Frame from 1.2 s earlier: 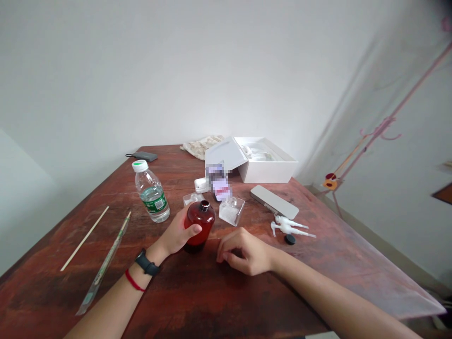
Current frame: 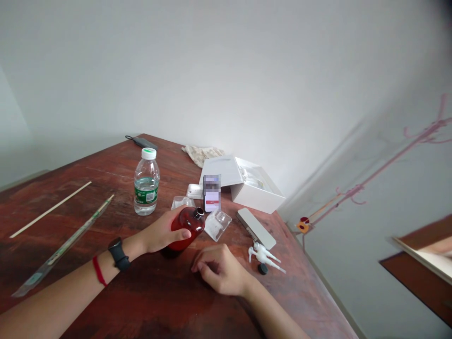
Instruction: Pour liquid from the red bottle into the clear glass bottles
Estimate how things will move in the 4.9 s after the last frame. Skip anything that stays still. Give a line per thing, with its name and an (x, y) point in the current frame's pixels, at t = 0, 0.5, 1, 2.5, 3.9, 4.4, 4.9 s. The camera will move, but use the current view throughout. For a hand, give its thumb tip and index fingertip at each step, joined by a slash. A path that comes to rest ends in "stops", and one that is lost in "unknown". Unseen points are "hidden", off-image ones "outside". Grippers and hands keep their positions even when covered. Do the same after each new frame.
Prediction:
left hand: (193, 234)/(200, 217) (193, 234)/(201, 216) (193, 233)/(200, 216) (193, 236)/(199, 219) (194, 233)/(195, 207) stops
right hand: (200, 268)/(194, 278) (200, 266)/(198, 277) (198, 258)/(200, 271) (190, 281)/(183, 271) (191, 287)/(183, 270) (194, 267)/(188, 261) (191, 266)/(185, 262)

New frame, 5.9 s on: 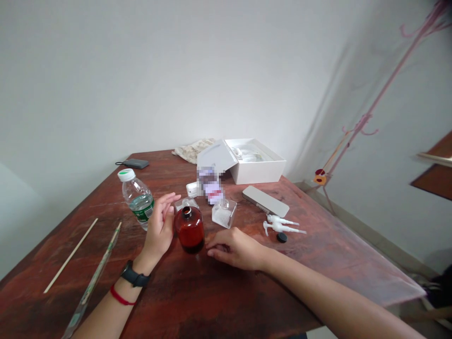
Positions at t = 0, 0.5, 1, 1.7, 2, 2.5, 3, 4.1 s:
clear square glass bottle: (187, 203) (187, 203) (187, 203) (186, 204) (185, 202) (186, 201) (195, 203) (209, 215)
clear square glass bottle: (224, 213) (224, 213) (224, 213) (225, 210) (229, 209) stops
left hand: (175, 205)/(176, 196) (185, 216)/(177, 198) (187, 222)/(179, 199) (186, 219)/(178, 200) (186, 218)/(175, 200) (185, 215)/(177, 198) (192, 218)/(189, 202) (192, 221)/(197, 214)
right hand: (208, 255)/(203, 256) (210, 247)/(211, 249) (211, 244)/(207, 239) (211, 253)/(203, 223) (211, 255)/(207, 219) (210, 242)/(209, 212) (204, 234)/(206, 211) (209, 236)/(212, 204)

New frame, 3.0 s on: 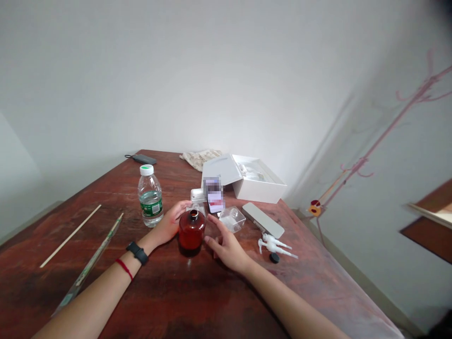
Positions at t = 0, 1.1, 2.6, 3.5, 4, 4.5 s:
clear square glass bottle: (197, 208) (207, 222) (210, 226) (212, 228) (213, 228) (219, 224)
left hand: (194, 221)/(193, 206) (194, 224)/(199, 218) (193, 214)/(199, 216) (184, 207)/(201, 221) stops
right hand: (203, 238)/(206, 218) (206, 242)/(213, 212) (209, 241)/(218, 214) (209, 242)/(218, 220) (210, 242)/(218, 222) (215, 234)/(225, 218)

